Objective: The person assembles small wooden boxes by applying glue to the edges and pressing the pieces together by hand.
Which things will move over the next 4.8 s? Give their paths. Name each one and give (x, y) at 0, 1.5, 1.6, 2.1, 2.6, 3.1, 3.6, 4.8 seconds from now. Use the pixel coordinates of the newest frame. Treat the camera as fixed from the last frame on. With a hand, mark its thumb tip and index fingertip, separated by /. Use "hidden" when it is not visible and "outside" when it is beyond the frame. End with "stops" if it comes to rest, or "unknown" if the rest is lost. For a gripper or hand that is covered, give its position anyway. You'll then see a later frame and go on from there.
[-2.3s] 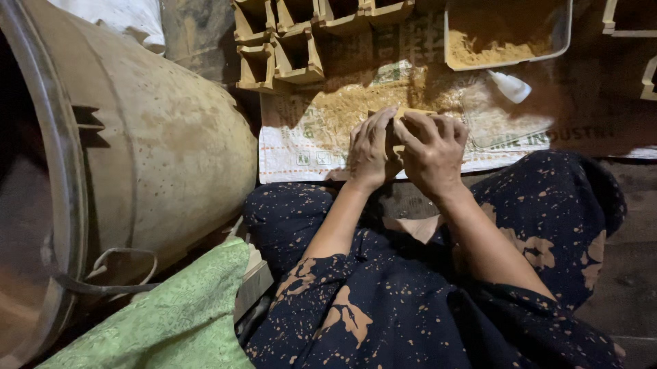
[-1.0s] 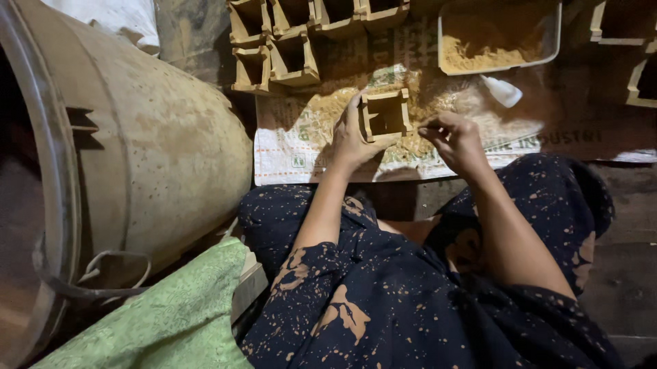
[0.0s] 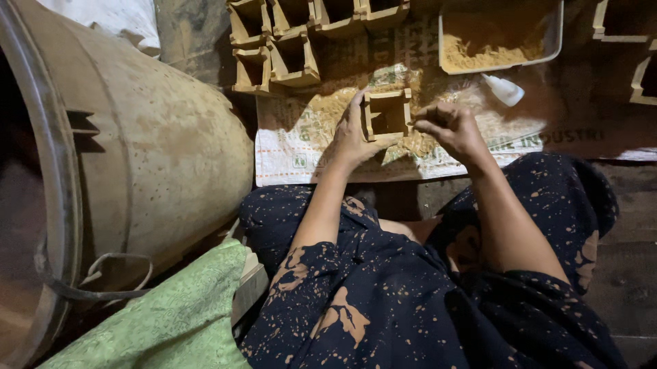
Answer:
small wooden box: (388, 116) (402, 124) (402, 125) (406, 124) (402, 121) (395, 121) (388, 122) (389, 117)
white glue bottle: (505, 90) (505, 90) (505, 90) (505, 90) (505, 90) (505, 90) (498, 88) (438, 148)
left hand: (399, 144)/(372, 90) (408, 155)/(383, 101) (411, 147)/(383, 102) (406, 146)/(387, 103) (397, 142)/(382, 101) (403, 145)/(377, 99) (403, 146)/(369, 101) (407, 144)/(374, 98)
right hand: (414, 127)/(418, 117) (415, 140)/(413, 139) (400, 151)/(398, 154) (396, 148)/(393, 151) (402, 159)/(393, 147) (414, 150)/(411, 154) (513, 77)/(513, 89) (446, 154)/(442, 144)

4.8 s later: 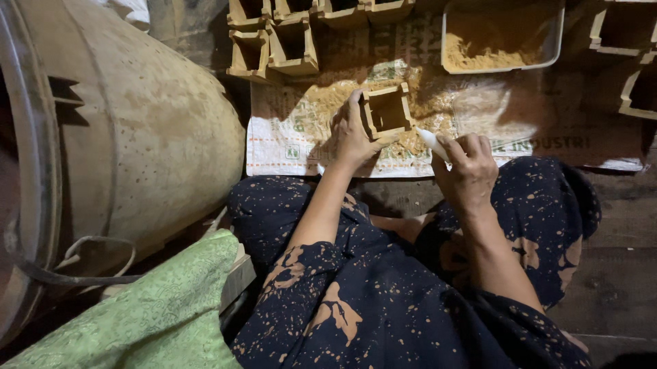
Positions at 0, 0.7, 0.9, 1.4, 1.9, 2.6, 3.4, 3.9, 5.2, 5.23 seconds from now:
small wooden box: (387, 112) (387, 112) (386, 112) (388, 112) (387, 113) (402, 134) (402, 134) (405, 134) stops
left hand: (403, 141)/(373, 92) (403, 143)/(373, 96) (401, 143)/(374, 96) (401, 143)/(372, 96) (399, 144)/(370, 95) (407, 158)/(390, 110) (408, 155)/(392, 109) (400, 152)/(389, 109) (413, 158)/(396, 111) (412, 156)/(396, 111)

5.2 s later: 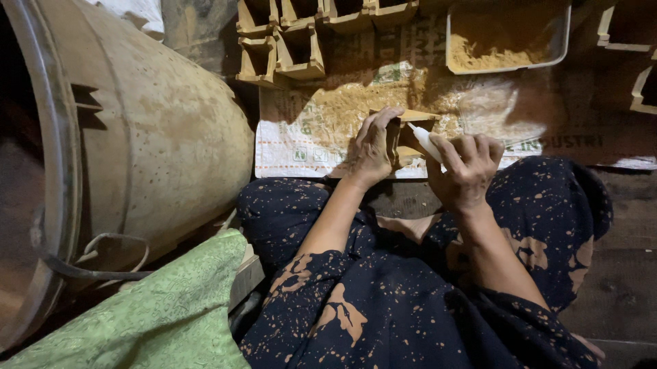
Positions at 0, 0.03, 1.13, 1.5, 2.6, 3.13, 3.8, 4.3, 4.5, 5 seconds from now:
small wooden box: (413, 136) (413, 136) (403, 119) (404, 120) (341, 125) (305, 117) (259, 116) (261, 109) (279, 115) (335, 50)
white glue bottle: (428, 144) (428, 144) (409, 158) (411, 157) (497, 126) (503, 123) (501, 121) (497, 119) (499, 118) (513, 111)
left hand: (418, 158)/(400, 112) (417, 156)/(400, 111) (398, 147)/(382, 100) (398, 148)/(382, 101) (314, 135)/(321, 118) (284, 130)/(306, 119) (277, 133)/(230, 111) (258, 133)/(268, 135) (286, 134)/(280, 138) (321, 80)/(336, 79)
right hand: (435, 146)/(433, 140) (435, 146)/(432, 140) (422, 161)/(416, 156) (428, 161)/(420, 157) (488, 125)/(504, 113) (496, 122)/(508, 108) (494, 121)/(505, 110) (492, 120)/(502, 110) (493, 120)/(501, 111) (502, 115)/(515, 104)

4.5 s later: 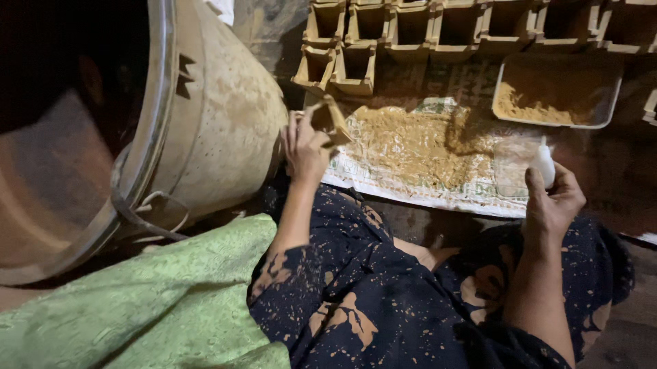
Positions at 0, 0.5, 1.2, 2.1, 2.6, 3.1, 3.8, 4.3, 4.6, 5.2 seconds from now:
small wooden box: (327, 122) (393, 75) stops
white glue bottle: (544, 166) (557, 163) (543, 160) (550, 168) (544, 165) stops
small wooden box: hidden outside outside outside outside outside (399, 179) (309, 152) (319, 151) (346, 150)
left hand: (332, 141)/(326, 143) (376, 98)/(391, 100) (394, 80)/(403, 61) (398, 178)/(388, 154) (373, 185)/(376, 168) (363, 185)/(366, 170) (384, 193)/(397, 189) (307, 167)/(303, 165) (318, 161)/(315, 164) (342, 164)/(335, 168)
right hand: (532, 168)/(542, 161) (542, 165)/(556, 158) (527, 163)/(540, 157) (537, 169)/(551, 161) outside outside (405, 195)/(405, 192) (337, 145)/(340, 120) (353, 149)/(358, 135) (398, 132)/(429, 121)

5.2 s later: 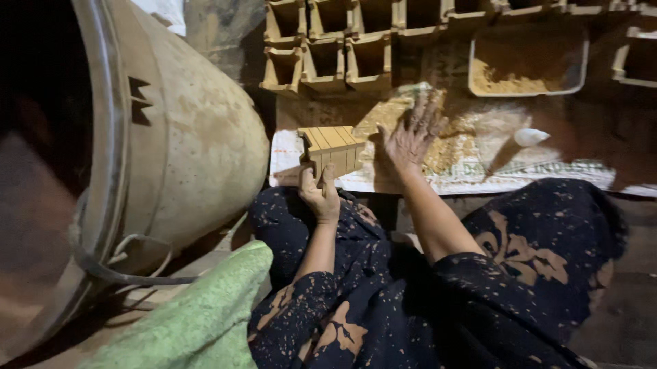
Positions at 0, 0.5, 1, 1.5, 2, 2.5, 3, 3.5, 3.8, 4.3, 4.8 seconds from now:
small wooden box: (332, 150) (387, 152) (388, 149) (396, 151) stops
left hand: (331, 165)/(323, 170) (378, 159)/(370, 165) (391, 167)/(363, 151) (390, 170)/(377, 163) (392, 175)/(375, 163) (392, 178)/(376, 160) (391, 176)/(377, 162) (393, 169)/(376, 160) (393, 174)/(377, 164) (395, 178)/(377, 168) (390, 172)/(379, 159)
right hand: (380, 122)/(410, 107) (455, 136)/(459, 121) (433, 132)/(436, 130) (420, 145)/(427, 136) (416, 142)/(425, 137) (416, 143)/(423, 136) (405, 146)/(421, 137) (400, 163)/(414, 140) (432, 139)/(433, 133) (440, 139)/(443, 137) (402, 134)/(406, 139)

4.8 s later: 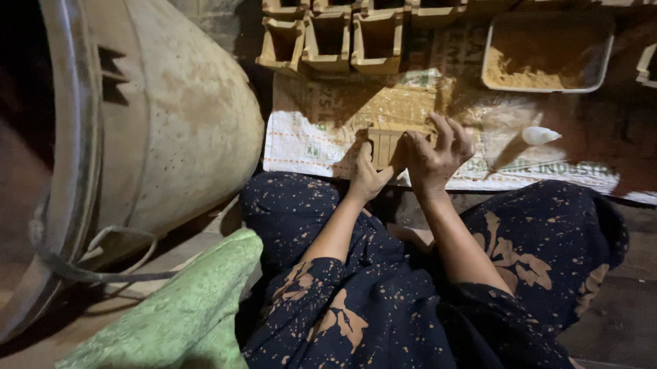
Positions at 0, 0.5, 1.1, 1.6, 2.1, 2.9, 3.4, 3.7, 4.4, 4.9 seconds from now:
left hand: (391, 166)/(380, 152) (388, 165)/(384, 151) (385, 166)/(378, 150) (401, 167)/(368, 146) (396, 168)/(375, 157) (391, 165)/(385, 151) (394, 167)/(376, 155) (394, 167)/(375, 156) (390, 166)/(384, 150) (381, 171)/(375, 150)
right hand: (407, 128)/(411, 133) (382, 151)/(391, 131) (383, 152)/(391, 133) (456, 140)/(459, 133) (451, 128)/(455, 130) (390, 130)/(390, 121) (451, 127)/(448, 124) (455, 135)/(459, 130) (385, 134)/(387, 127) (396, 117)/(400, 112)

